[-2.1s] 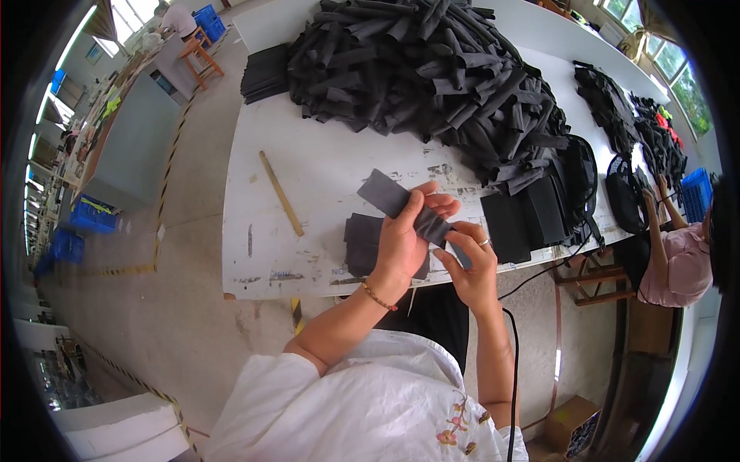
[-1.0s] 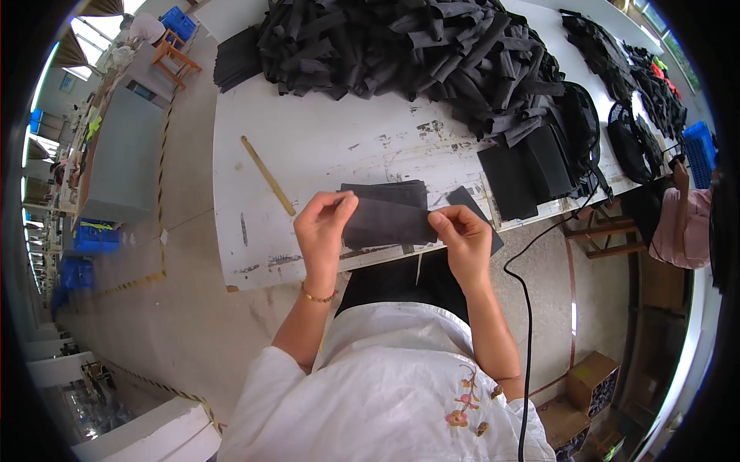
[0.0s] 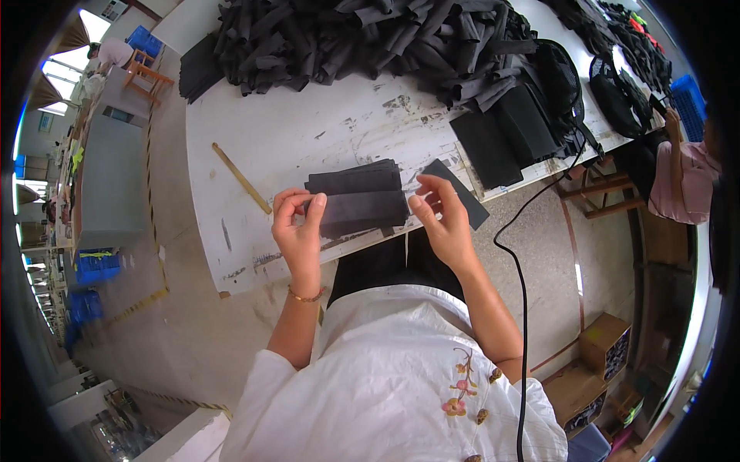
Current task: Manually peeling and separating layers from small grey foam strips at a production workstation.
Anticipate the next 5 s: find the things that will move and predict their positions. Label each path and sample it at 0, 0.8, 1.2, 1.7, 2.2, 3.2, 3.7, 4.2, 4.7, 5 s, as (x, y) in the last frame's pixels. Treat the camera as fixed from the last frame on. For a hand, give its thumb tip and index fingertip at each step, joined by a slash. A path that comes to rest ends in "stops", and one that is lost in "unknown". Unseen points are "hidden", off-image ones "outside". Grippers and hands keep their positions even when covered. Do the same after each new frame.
grey fabric sleeve: hidden hidden hidden hidden hidden (363, 131) (346, 125) (357, 134) (365, 142) (354, 143)
black rectangular foam insert: (454, 194) (454, 194) (454, 194) (451, 187) (452, 199) (441, 197) (440, 192) (453, 174) (441, 168) (436, 167)
left hand: (323, 196)/(316, 200) (342, 169)/(365, 163) (327, 176)/(341, 169) (352, 137)/(351, 132) (458, 88)/(455, 80) (368, 144)/(378, 126) (349, 127)/(359, 128) (356, 132)/(368, 131) (369, 144)/(380, 139) (374, 153)/(375, 140)
right hand: (408, 203)/(418, 181) (394, 212)/(389, 216) (393, 210)/(391, 208) (436, 201)/(448, 181) (451, 213)/(447, 197) (404, 197)/(411, 183) (420, 202)/(428, 176) (424, 182)/(425, 153) (425, 176)/(423, 150) (419, 176)/(420, 144)

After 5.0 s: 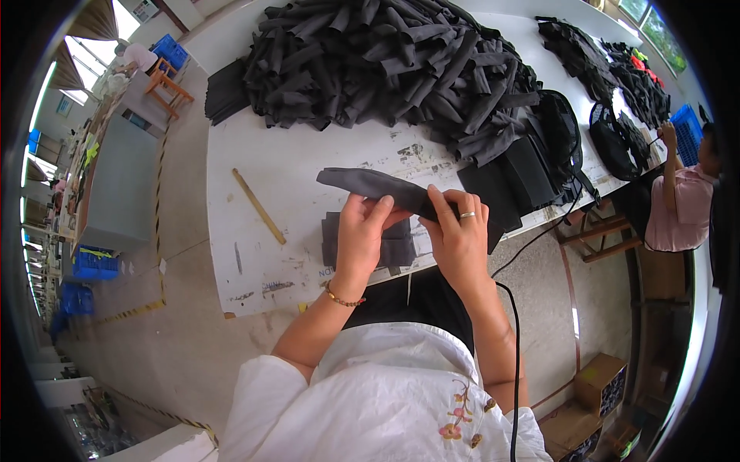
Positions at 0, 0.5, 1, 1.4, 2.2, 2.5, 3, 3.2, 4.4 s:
grey fabric sleeve: (372, 186) (349, 184) (355, 194) (333, 190) (353, 195) (369, 201) (372, 203) stops
black rectangular foam insert: (445, 213) (417, 230) (412, 225) (390, 222) (396, 226) (414, 230) hidden hidden hidden
left hand: (390, 196)/(391, 184) (391, 185)/(408, 183) (379, 188)/(396, 197) (364, 183)/(382, 172) (381, 196)/(401, 193) (364, 174)/(381, 165) (380, 188)/(399, 182) (377, 189)/(397, 182) (359, 184)/(380, 177)
right hand: (428, 220)/(432, 191) (413, 243)/(425, 230) (413, 243)/(421, 234) (408, 242)/(414, 233) (402, 241)/(407, 230) (418, 246)/(425, 237) (416, 240)/(420, 234) (414, 239)/(419, 232) (429, 227)/(438, 210)

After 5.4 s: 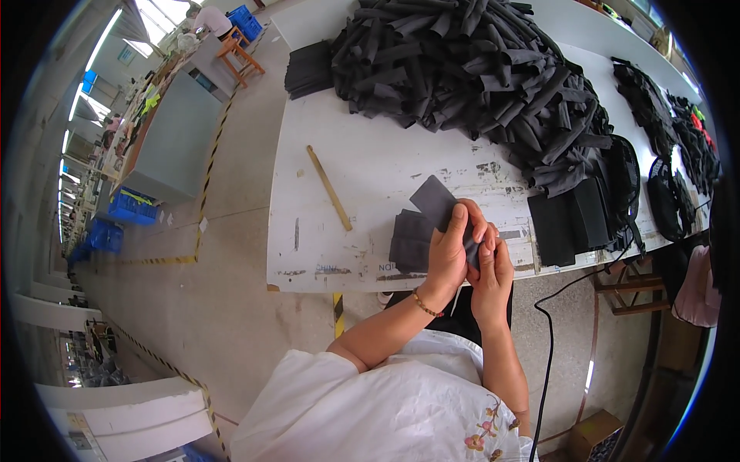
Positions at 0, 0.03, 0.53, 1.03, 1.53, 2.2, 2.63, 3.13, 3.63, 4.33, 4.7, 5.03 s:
grey fabric sleeve: (445, 216) (445, 216) (451, 225) (450, 221) (468, 211) (439, 218) (449, 230) (449, 230) (449, 230) (449, 230) (449, 230) hidden
grey fabric sleeve: hidden hidden hidden hidden hidden hidden hidden hidden (493, 159) (458, 170) (465, 181) (467, 185)
black rectangular foam insert: hidden hidden hidden hidden hidden hidden hidden (499, 255) (529, 236) (501, 226) (506, 225) (512, 225)
left hand: (456, 202)/(474, 229) (456, 202)/(474, 229) (443, 198)/(468, 207) (438, 195)/(462, 198) (425, 190)/(450, 191) (403, 209)/(405, 212) (409, 209)/(403, 206) (543, 177)/(541, 170) (483, 165)/(486, 168) (459, 170)/(463, 169) (467, 182)/(472, 177) (471, 192)/(474, 181)
right hand: (489, 241)/(475, 242) (489, 241)/(475, 242) (498, 251)/(488, 253) (475, 252)/(487, 236) (494, 258)/(504, 251) (484, 231)/(485, 223) (512, 237)/(523, 223) (488, 283)/(505, 261) (534, 246)/(539, 232) (498, 241)/(510, 217) (506, 235)/(511, 218) (511, 234)/(513, 218)

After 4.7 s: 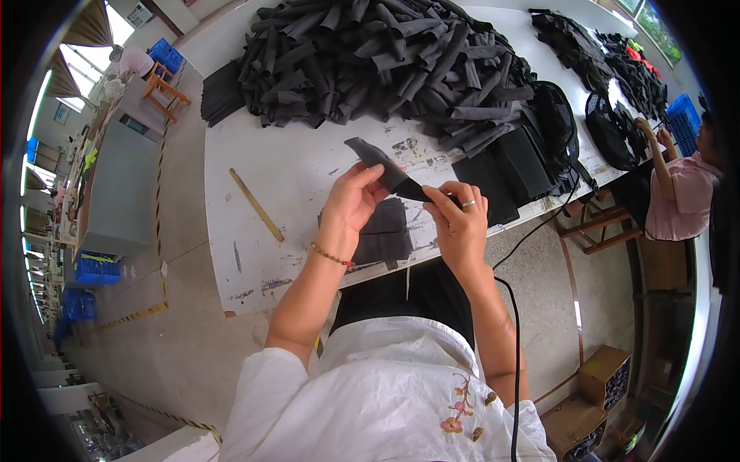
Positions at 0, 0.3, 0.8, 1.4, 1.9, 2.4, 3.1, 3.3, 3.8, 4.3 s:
grey fabric sleeve: (377, 164) (379, 168) (358, 174) (365, 178) (373, 188) (371, 188) (373, 190) (362, 188) (340, 181) (357, 186)
black rectangular foam insert: (425, 198) (431, 196) (414, 220) (410, 210) (422, 218) hidden hidden hidden hidden hidden
left hand: (378, 165)/(384, 159) (383, 174)/(385, 163) (390, 174)/(403, 165) (398, 184)/(415, 181) (378, 167)/(397, 160) (386, 178)/(404, 171) (385, 180)/(405, 172) (364, 171)/(386, 159) (334, 163)/(354, 146) (344, 172)/(370, 152)
right hand: (429, 207)/(428, 189) (434, 205)/(430, 188) (412, 232)/(418, 207) (407, 223)/(409, 217) (419, 227)/(425, 221) (418, 224)/(423, 219) (417, 225)/(422, 218) (406, 216)/(413, 215) (432, 204)/(437, 191) (412, 205)/(411, 195)

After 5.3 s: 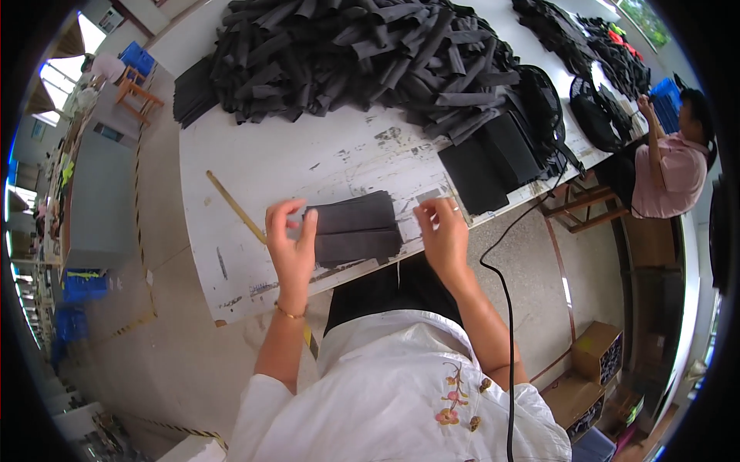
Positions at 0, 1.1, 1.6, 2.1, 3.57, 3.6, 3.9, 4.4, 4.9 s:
grey fabric sleeve: hidden (364, 118) (369, 135) (377, 158) (356, 169) (355, 169) (343, 171) (352, 173) (368, 182)
black rectangular foam insert: hidden (444, 208) (434, 191) (416, 195) (421, 207) (418, 205) (416, 200) (411, 199) (417, 214)
left hand: (318, 212)/(309, 207) (360, 114)/(368, 118) (373, 128)/(375, 130) (391, 145)/(393, 152) (408, 164)/(407, 148) (410, 166)/(412, 153) (391, 163)/(401, 165) (399, 171)/(410, 177) (376, 156)/(381, 157)
right hand: (419, 212)/(427, 204) (459, 223)/(453, 211) (423, 209)/(442, 195) (407, 208)/(414, 182) (406, 210)/(418, 181) (403, 210)/(416, 185) (415, 223)/(425, 209) (414, 216)/(420, 206) (412, 231)/(420, 224)

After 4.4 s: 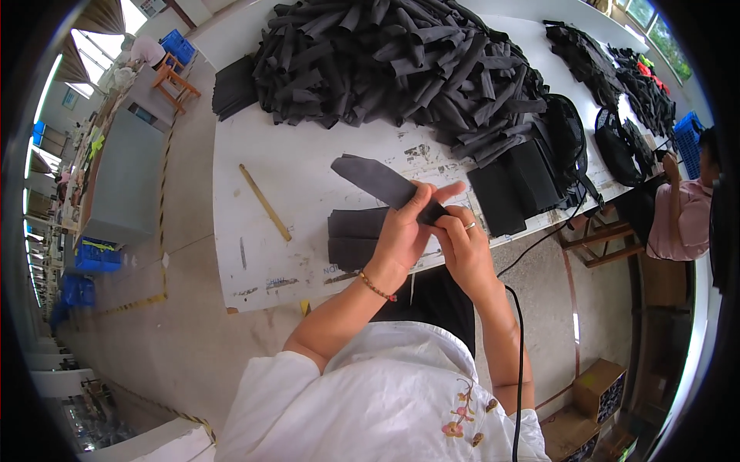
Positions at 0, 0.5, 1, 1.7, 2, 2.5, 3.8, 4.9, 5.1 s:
grey fabric sleeve: (382, 182) (395, 193) (401, 202) (401, 196) (403, 194) (401, 194) (394, 197) (394, 205) (397, 212)
black rectangular foam insert: (434, 214) (437, 228) (447, 248) hidden hidden hidden hidden hidden hidden
left hand: (425, 186)/(435, 192) (405, 169)/(410, 171) (411, 166)/(413, 177) (398, 167)/(413, 165) (404, 169)/(420, 167) (402, 173)/(422, 172) (374, 172)/(400, 160) (353, 171)/(365, 159) (358, 172)/(370, 163)
right hand: (434, 230)/(440, 221) (431, 245)/(439, 239) (440, 255)/(445, 252) (437, 241)/(444, 238) (441, 235)/(446, 231) (438, 229)/(443, 225) (441, 207)/(433, 212) (442, 218)/(434, 222) (442, 223)/(435, 226)

